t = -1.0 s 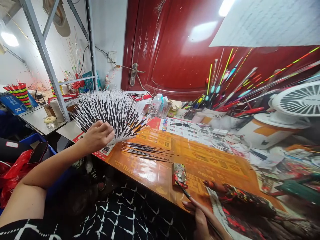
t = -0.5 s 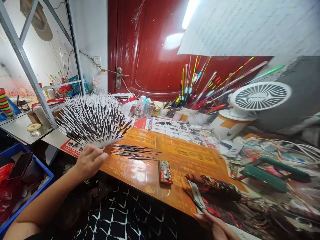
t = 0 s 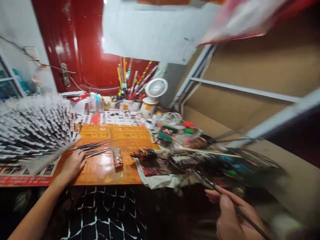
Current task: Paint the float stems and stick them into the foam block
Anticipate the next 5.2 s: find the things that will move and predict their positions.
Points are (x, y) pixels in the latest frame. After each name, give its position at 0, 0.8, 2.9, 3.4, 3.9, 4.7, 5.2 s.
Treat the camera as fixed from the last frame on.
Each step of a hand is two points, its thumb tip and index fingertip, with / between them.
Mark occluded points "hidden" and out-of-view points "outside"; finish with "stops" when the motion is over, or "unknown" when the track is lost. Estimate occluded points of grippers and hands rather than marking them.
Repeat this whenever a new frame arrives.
thin paintbrush: (233, 205) (267, 181) (189, 198) (121, 185) (101, 190) stops
thin black-and-white float stem: hidden (99, 150) (101, 156) (102, 156) (104, 159) stops
left hand: (84, 159)/(85, 159) (90, 156)/(88, 155) (85, 159)/(87, 157) (86, 158)/(90, 156) (91, 161)/(93, 160) stops
right hand: (221, 194)/(213, 186) (246, 168)/(232, 169) (189, 194)/(180, 185) (116, 179)/(114, 171) (100, 186)/(95, 178) stops

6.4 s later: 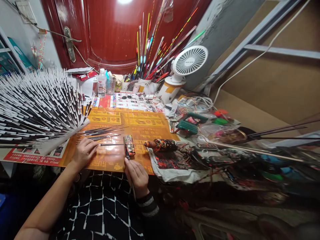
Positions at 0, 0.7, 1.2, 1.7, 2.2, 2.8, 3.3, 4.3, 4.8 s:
thin paintbrush: (130, 174) (131, 172) (130, 172) (135, 181) (135, 178) (134, 176) (135, 180) (143, 177) (138, 156)
left hand: (97, 146)/(99, 144) (97, 145)/(99, 144) (97, 145)/(99, 145) (94, 147)/(96, 148) (17, 166)/(32, 158) (27, 150)/(40, 149) (31, 158)/(35, 154) (94, 145)/(94, 146) (94, 145)/(95, 144)
right hand: (127, 166)/(126, 159) (127, 167)/(126, 161) (126, 166)/(127, 160) (129, 169)/(128, 166) (129, 174)/(128, 170) (129, 173)/(127, 169) (129, 173)/(127, 169) (136, 168)/(136, 161) (135, 156)/(139, 144)

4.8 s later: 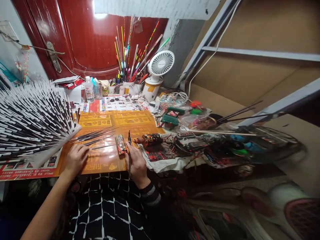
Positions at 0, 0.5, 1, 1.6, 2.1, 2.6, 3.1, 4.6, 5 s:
thin paintbrush: (130, 155) (130, 155) (111, 177) (103, 178) (103, 178) (106, 181) (125, 175) (128, 178) (126, 176)
left hand: (88, 151)/(89, 150) (89, 149)/(91, 149) (91, 151)/(93, 151) (92, 152)/(93, 153) (92, 152)/(93, 152) (91, 152)/(92, 152) (90, 151)/(91, 151) (84, 153)/(86, 153) (7, 190)/(19, 180)
right hand: (127, 155)/(128, 143) (128, 154)/(130, 143) (108, 173)/(103, 168) (101, 174)/(96, 167) (101, 173)/(96, 167) (104, 175)/(98, 170) (122, 167)/(119, 162) (122, 169)/(120, 166) (123, 172)/(120, 170)

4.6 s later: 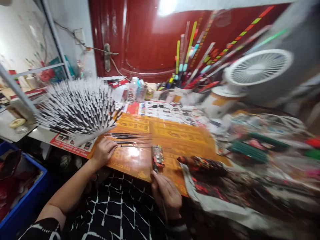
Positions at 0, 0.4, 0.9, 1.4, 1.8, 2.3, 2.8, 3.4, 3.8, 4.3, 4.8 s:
thin paintbrush: (159, 191) (158, 187) (158, 187) (161, 194) (161, 192) (170, 193) (169, 166) (169, 166) (170, 168) (169, 167) (132, 180)
thin black-and-white float stem: hidden hidden hidden hidden hidden (129, 140) (136, 147) (137, 147) (138, 147) (137, 147) (138, 151)
left hand: (117, 146)/(118, 147) (63, 149)/(71, 146) (69, 135)/(76, 134) (81, 148)/(83, 147) (110, 143)/(111, 143) (116, 143)/(116, 144) (122, 145)/(122, 145) (123, 144)/(124, 144) (122, 145)/(124, 145) (123, 145)/(125, 146) (124, 148)/(125, 149)
right hand: (153, 178)/(153, 173) (153, 182)/(153, 177) (153, 181)/(154, 177) (153, 180)/(152, 175) (154, 179)/(153, 173) (162, 181)/(165, 174) (165, 164)/(170, 152) (166, 164)/(172, 152) (166, 165)/(172, 153) (167, 165)/(172, 153) (130, 174)/(127, 166)

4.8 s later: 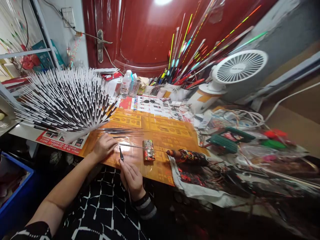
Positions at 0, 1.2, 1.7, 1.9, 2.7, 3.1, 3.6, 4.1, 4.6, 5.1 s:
thin paintbrush: (126, 175) (123, 173) (123, 173) (124, 173) (221, 221) outside outside outside outside outside
thin black-and-white float stem: (131, 146) (132, 147) (131, 147) (131, 147) (131, 144) (132, 139) stops
right hand: (123, 169)/(121, 162) (121, 167)/(120, 160) (121, 167)/(120, 159) (121, 167)/(119, 160) (207, 199)/(207, 186) outside outside outside outside outside

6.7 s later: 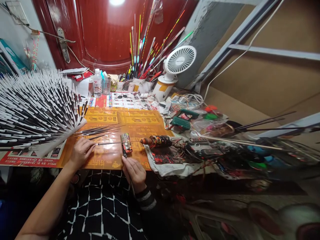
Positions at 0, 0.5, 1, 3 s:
left hand: (95, 145)/(96, 145) (95, 145)/(96, 145) (95, 145)/(96, 145) outside

